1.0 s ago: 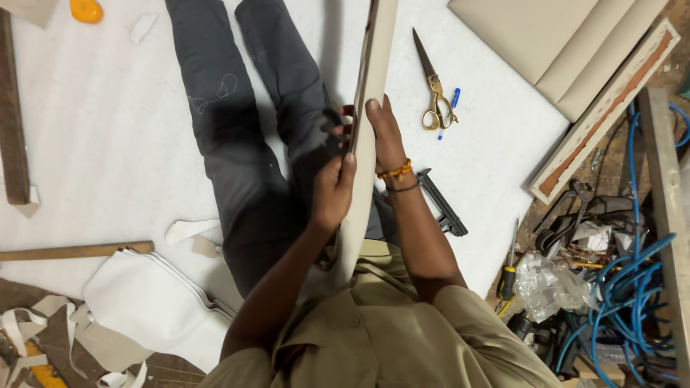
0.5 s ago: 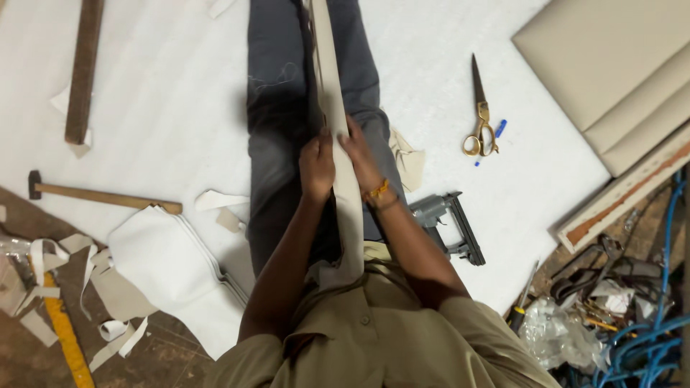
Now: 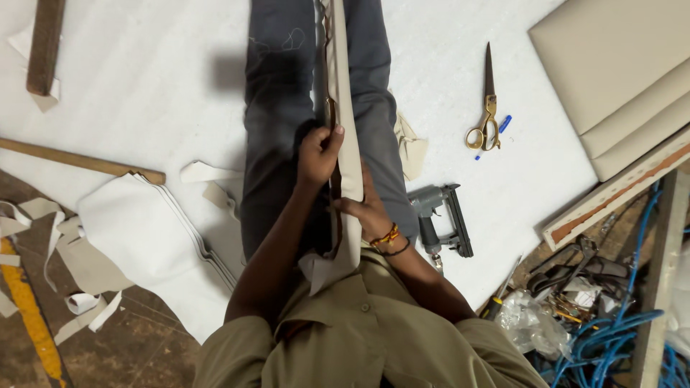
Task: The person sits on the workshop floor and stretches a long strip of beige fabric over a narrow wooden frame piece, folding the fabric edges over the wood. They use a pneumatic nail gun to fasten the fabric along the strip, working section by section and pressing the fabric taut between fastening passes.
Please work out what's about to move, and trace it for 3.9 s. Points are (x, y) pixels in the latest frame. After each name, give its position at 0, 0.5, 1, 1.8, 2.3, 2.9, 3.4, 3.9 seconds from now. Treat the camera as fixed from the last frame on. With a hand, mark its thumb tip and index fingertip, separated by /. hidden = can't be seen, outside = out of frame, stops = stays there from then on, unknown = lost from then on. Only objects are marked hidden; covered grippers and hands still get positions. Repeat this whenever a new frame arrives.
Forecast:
wooden strip wrapped in beige fabric: (341, 113) (341, 121) (343, 128) (345, 128) (347, 128) (348, 127) (353, 125) (357, 122)
gray pneumatic nail gun: (442, 217) (442, 217) (442, 217) (442, 217) (442, 217) (442, 217) (455, 215) (466, 151)
left hand: (339, 126)/(337, 141) (338, 135)/(342, 150) (337, 147)/(344, 154) (341, 148)/(344, 155) (342, 149)/(344, 155) (344, 150)/(347, 153) (356, 141)/(349, 148) (365, 136)/(359, 144)
right hand: (339, 206)/(350, 157) (333, 192)/(357, 143) (344, 199)/(357, 141) (341, 182)/(358, 124) (341, 180)/(362, 121) (349, 184)/(367, 128) (443, 237)/(443, 223) (479, 179)/(482, 157)

